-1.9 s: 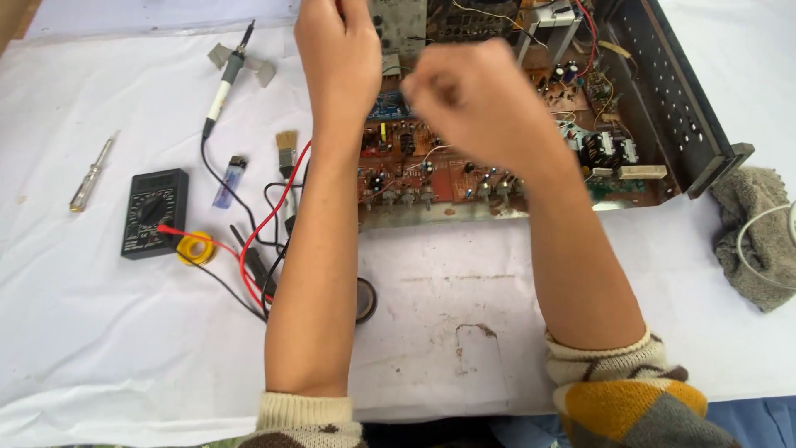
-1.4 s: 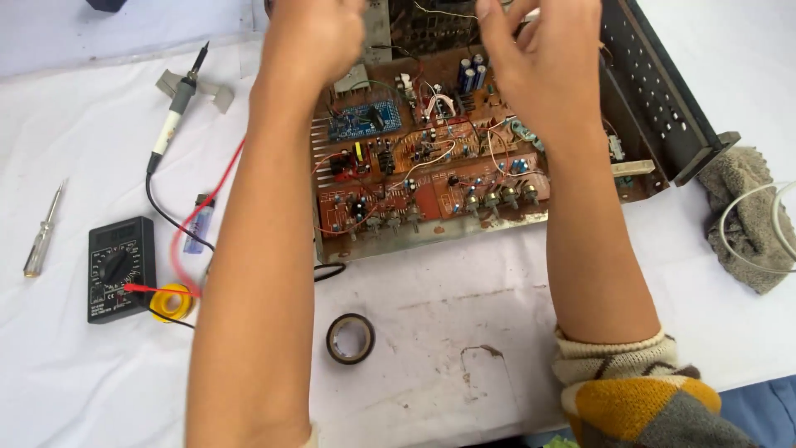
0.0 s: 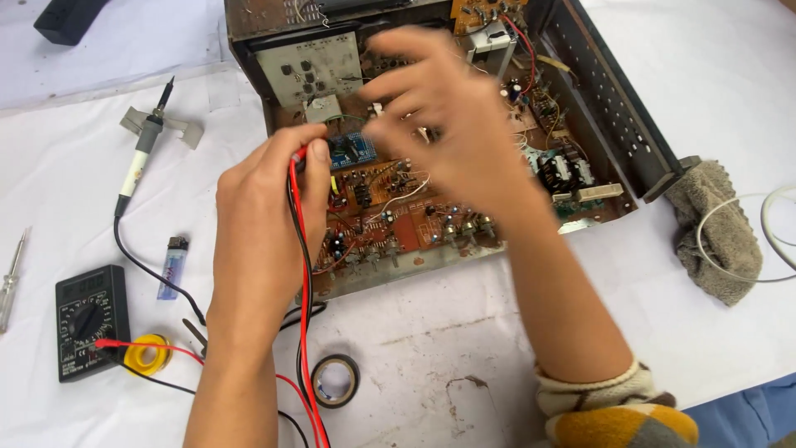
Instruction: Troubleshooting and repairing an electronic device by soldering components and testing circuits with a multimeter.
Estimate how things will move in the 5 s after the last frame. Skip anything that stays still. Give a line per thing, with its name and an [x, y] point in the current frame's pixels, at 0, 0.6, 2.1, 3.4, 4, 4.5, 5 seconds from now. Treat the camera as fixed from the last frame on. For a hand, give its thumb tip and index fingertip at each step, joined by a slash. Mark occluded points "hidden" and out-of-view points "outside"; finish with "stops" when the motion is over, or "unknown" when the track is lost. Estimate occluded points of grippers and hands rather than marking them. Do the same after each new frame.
red multimeter probe: [300, 154] [336, 177] [348, 183] [361, 195] stops
black multimeter probe: [301, 167] [342, 170] [358, 185] [369, 195] stops
left hand: [320, 151]/[323, 137] [350, 181]/[344, 164] [365, 193]/[355, 174] [376, 203]/[367, 192] [374, 201]/[366, 189] stops
right hand: [375, 131]/[384, 49] [470, 15]/[492, 11] [466, 6]/[491, 17] [474, 6]/[500, 16] [484, 30]/[521, 16] outside [531, 3]/outside

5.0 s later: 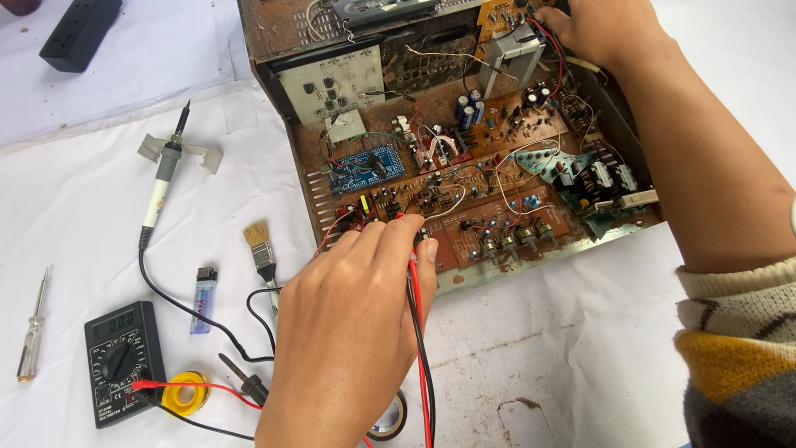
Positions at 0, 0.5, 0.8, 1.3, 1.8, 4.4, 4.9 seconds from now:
left hand: [425, 248]/[414, 228] [426, 249]/[415, 234] [426, 248]/[415, 233] [429, 250]/[418, 234] [429, 252]/[417, 239] [437, 253]/[422, 242] [435, 260]/[416, 221]
right hand: [548, 10]/outside [535, 11]/[557, 9] [528, 15]/[564, 16] [522, 16]/[553, 4] [522, 23]/[553, 10] outside [439, 249]/[422, 186]

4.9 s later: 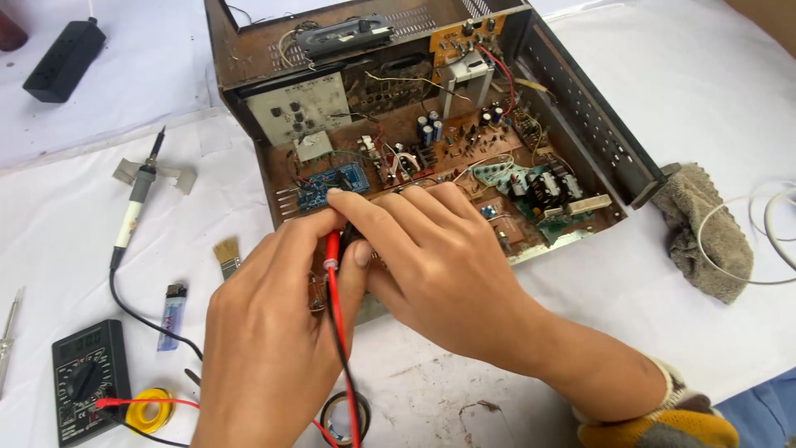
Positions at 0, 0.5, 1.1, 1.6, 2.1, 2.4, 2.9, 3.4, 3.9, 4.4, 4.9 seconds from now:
red multimeter probe: [332, 246] [347, 242] [289, 238] [258, 226] [307, 240] [255, 246] [249, 198] [320, 213] [350, 169] [372, 132] [337, 265]
black multimeter probe: [347, 236] [348, 250] [349, 269] [360, 289] [377, 295] [375, 290] [424, 202] [387, 219] [397, 266] [306, 215] [310, 183]
left hand: [360, 261]/[341, 226] [340, 276]/[336, 230] [291, 251]/[284, 227] [269, 228]/[264, 207] [313, 244]/[311, 234] [264, 247]/[253, 224] [262, 202]/[248, 195] [313, 237]/[321, 189] [360, 249]/[368, 181] [318, 217]/[326, 198] [316, 221]/[322, 174]
right hand: [364, 251]/[338, 193] [362, 261]/[332, 193] [359, 271]/[356, 231] [385, 294]/[372, 274] [392, 264]/[410, 272] [393, 284]/[405, 277] [403, 208]/[423, 201] [399, 219]/[379, 210] [379, 235]/[367, 235] [411, 193]/[385, 143] [374, 233]/[285, 229]

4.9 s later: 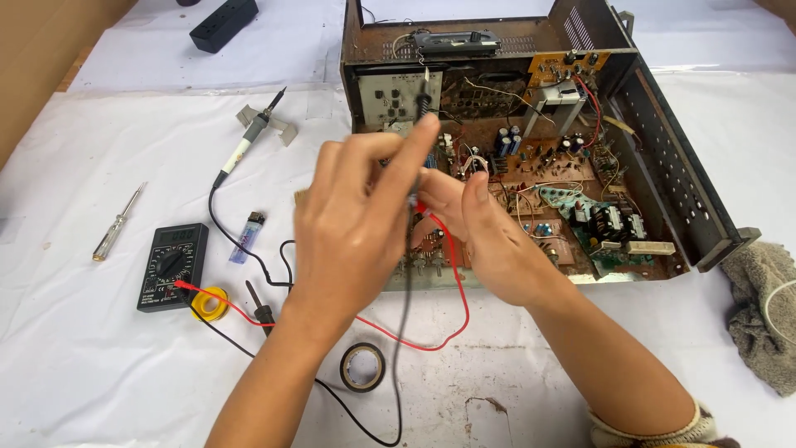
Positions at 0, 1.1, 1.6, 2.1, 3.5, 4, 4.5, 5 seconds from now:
red multimeter probe: [420, 207] [452, 119] [430, 124] [448, 150] [425, 181] [411, 179] [409, 182] [416, 188]
black multimeter probe: [422, 131] [513, 108] [444, 124] [342, 146] [369, 151] [362, 158] [367, 166] [376, 172]
left hand: [413, 169]/[437, 121] [447, 183]/[454, 185] [426, 177]/[444, 153] [376, 147]/[372, 117] [386, 153]/[388, 159] [372, 162]/[370, 167] [375, 167]/[376, 170] [382, 174]/[385, 179]
right hand: [465, 179]/[384, 172] [522, 150]/[447, 102] [459, 174]/[423, 134] [492, 181]/[426, 149] [437, 181]/[424, 173] [419, 178]/[408, 178] [420, 178]/[413, 179] [427, 181]/[420, 182]

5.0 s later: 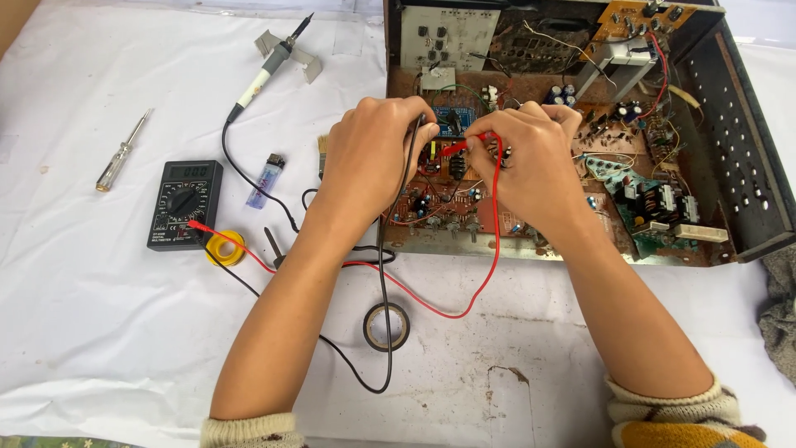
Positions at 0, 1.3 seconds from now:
red multimeter probe: [461, 146] [448, 157]
black multimeter probe: [420, 122] [418, 140]
left hand: [428, 125]/[428, 131] [421, 145]/[423, 145]
right hand: [475, 139]/[468, 139] [461, 151]/[452, 151]

